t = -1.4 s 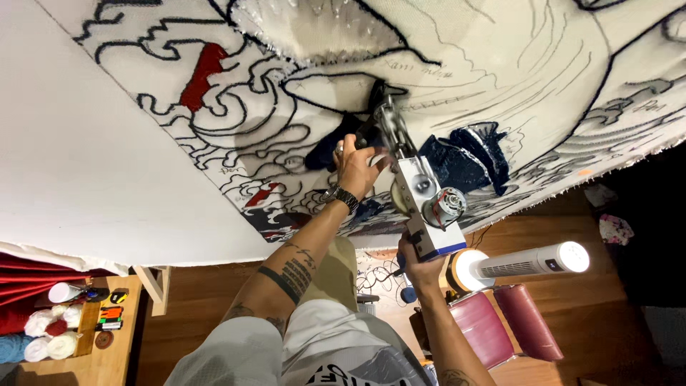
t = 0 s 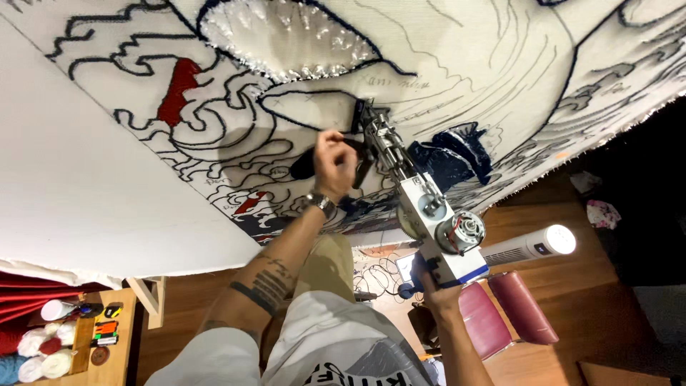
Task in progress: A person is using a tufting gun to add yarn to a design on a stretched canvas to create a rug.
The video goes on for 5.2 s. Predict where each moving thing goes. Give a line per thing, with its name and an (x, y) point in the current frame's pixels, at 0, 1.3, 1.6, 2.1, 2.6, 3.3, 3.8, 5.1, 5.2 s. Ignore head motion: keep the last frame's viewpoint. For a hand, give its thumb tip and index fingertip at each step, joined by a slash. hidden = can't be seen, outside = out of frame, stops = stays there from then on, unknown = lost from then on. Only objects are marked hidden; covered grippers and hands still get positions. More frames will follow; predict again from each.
white and metal tufting gun: (424, 199) (438, 215) (438, 216) (439, 219) (443, 220) (439, 217) (438, 218) (419, 211) (418, 210)
left hand: (354, 150)/(353, 158) (367, 125)/(369, 119) (362, 156)/(355, 139) (409, 200)/(399, 186) (413, 206)/(411, 208) (410, 212)/(408, 213) (401, 199)/(384, 202) (348, 187)/(338, 178) (346, 188)/(337, 179)
right hand: (409, 256)/(413, 257) (417, 277)/(418, 282) (416, 279)/(422, 282) (422, 286)/(422, 292) (423, 288)/(424, 295) (417, 286)/(421, 292) (414, 285)/(418, 288) (404, 278)/(414, 263) (403, 277)/(416, 262)

